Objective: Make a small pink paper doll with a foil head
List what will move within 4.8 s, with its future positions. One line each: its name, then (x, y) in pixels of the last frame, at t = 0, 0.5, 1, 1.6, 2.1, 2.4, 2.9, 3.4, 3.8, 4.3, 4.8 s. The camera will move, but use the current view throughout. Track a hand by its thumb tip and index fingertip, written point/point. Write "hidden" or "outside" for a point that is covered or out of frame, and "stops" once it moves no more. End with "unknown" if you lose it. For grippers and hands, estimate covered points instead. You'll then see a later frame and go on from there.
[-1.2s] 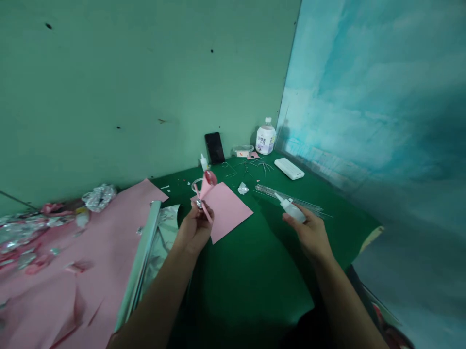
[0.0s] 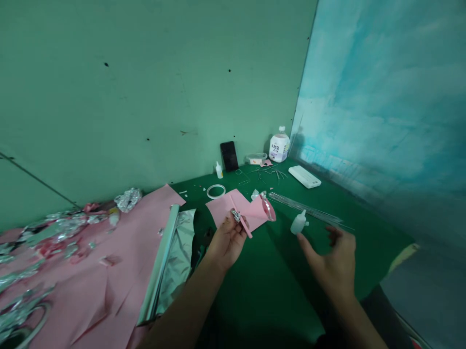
pink paper doll with foil head: (255, 210) (275, 217) (277, 218) (283, 219) (273, 225) (272, 226) (275, 225) (255, 233) (256, 231) (259, 225) (265, 219)
left hand: (233, 213)/(234, 210) (249, 217)/(249, 220) (250, 217)/(250, 221) (257, 224)/(252, 220) (261, 231)/(253, 223) (260, 232)/(252, 225) (251, 231)/(242, 200) (259, 237)/(262, 230) (257, 233)/(262, 228) (258, 236)/(262, 227) (245, 211)/(258, 229)
right hand: (295, 231)/(319, 223) (284, 220)/(280, 213) (289, 219)/(280, 222) (298, 216)/(292, 229) (289, 224)/(281, 237) (284, 230)/(277, 233) (281, 228)/(271, 222) (266, 238)/(260, 234) (267, 237)/(265, 233) (268, 241)/(267, 234) (276, 240)/(270, 234)

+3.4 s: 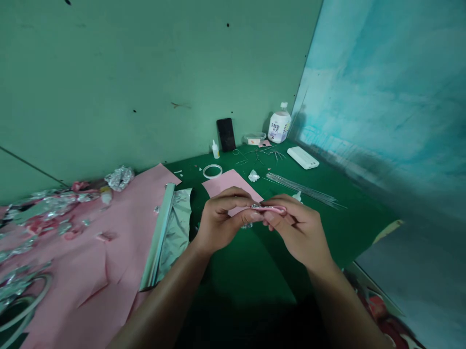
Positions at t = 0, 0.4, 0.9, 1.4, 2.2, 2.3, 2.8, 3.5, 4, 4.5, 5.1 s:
pink paper doll with foil head: (255, 208) (256, 207) (257, 200) (265, 195) (230, 193) (229, 192) (237, 199) (288, 247) (287, 247) (256, 240) (256, 252)
left hand: (259, 212)/(263, 205) (256, 208)/(262, 203) (257, 211)/(262, 202) (244, 187)/(257, 205) (224, 182)/(236, 179) (222, 182)/(234, 179) (236, 190)/(246, 189) (291, 229)/(306, 240) (286, 227)/(303, 237) (252, 221)/(264, 228) (249, 242)/(256, 258)
right hand: (266, 214)/(259, 210) (266, 212)/(264, 208) (268, 216)/(267, 208) (275, 216)/(271, 208) unknown

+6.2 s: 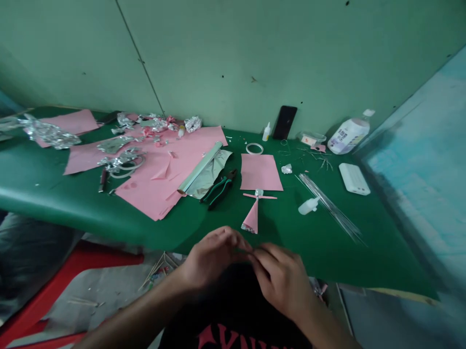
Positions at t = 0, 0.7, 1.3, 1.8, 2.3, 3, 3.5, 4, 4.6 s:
small square pink paper sheet: (260, 172) (260, 172) (260, 172) (260, 172) (261, 171) (256, 164) (260, 168) (269, 166) (268, 166)
left hand: (228, 234)/(233, 246) (262, 225)/(264, 217) (224, 190)/(222, 180) (220, 189)/(223, 182) (249, 189)/(257, 176) (245, 175)/(251, 171) (244, 175)/(250, 174) (236, 165)/(237, 162) (243, 169)/(243, 167)
right hand: (257, 253)/(253, 256) (293, 210)/(326, 198) (298, 211)/(321, 205) (304, 209)/(324, 204) (307, 216)/(320, 211) (272, 181)/(266, 178) (271, 182)/(268, 177) stops

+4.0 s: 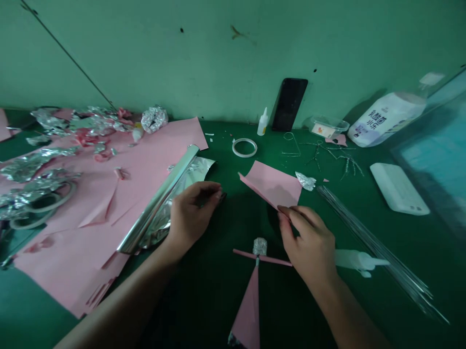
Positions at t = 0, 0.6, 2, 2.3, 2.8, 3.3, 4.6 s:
small square pink paper sheet: (272, 185) (272, 186) (255, 186) (255, 185) (254, 183) (254, 183) (260, 176)
torn piece of pink paper: hidden hidden hidden hidden (267, 207) (274, 201) (300, 224)
left hand: (219, 194)/(219, 188) (231, 204)/(229, 202) (251, 234)/(258, 220) (249, 234)/(256, 220) (250, 226)/(257, 219) (246, 223)/(256, 220) (251, 222)/(259, 216)
right hand: (283, 216)/(278, 207) (281, 217)/(278, 210) (265, 222)/(260, 223) (267, 218)/(262, 221) (273, 205)/(272, 210) (280, 199)/(282, 204) (313, 239)/(334, 262)

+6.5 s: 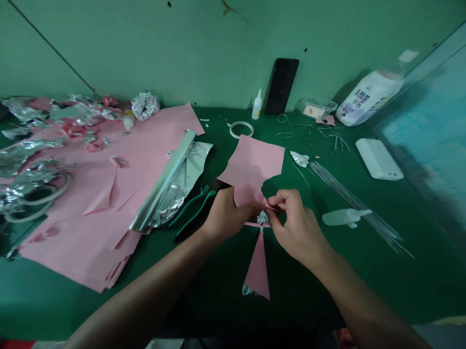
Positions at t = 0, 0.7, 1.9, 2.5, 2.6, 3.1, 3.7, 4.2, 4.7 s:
white glue bottle with yellow label: (343, 217) (343, 217) (343, 217) (343, 222) (352, 226) (345, 222) (354, 228) (402, 264) hidden
torn piece of pink paper: (249, 196) (249, 197) (239, 188) (230, 237) (232, 240) (224, 235) (236, 207) (225, 246) (223, 264)
left hand: (266, 203)/(261, 207) (267, 203)/(264, 205) (247, 204)/(240, 186) (216, 245)/(228, 214) (218, 240)/(233, 223) (218, 240)/(227, 238) (232, 214)/(231, 201) (211, 250)/(218, 240) (206, 268)/(221, 258)
right hand: (270, 210)/(273, 203) (271, 204)/(265, 201) (421, 335)/(407, 327) (336, 230)/(342, 219) (344, 231)/(352, 223) (337, 230)/(344, 219) (338, 233)/(356, 220) unknown

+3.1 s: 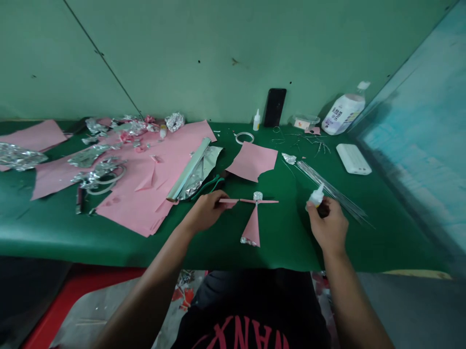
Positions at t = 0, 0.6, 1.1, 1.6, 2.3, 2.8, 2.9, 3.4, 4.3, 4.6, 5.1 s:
white glue bottle with yellow label: (316, 198) (323, 202) (336, 209) (365, 223) (240, 199) (229, 204) (229, 204) (234, 201) (240, 216) (238, 217) (247, 195)
torn piece of pink paper: (229, 203) (238, 187) (229, 213) (228, 223) stops
left hand: (225, 205)/(230, 205) (235, 190)/(234, 183) (220, 214)/(225, 210) (216, 224)/(226, 221) (226, 245)/(228, 232) stops

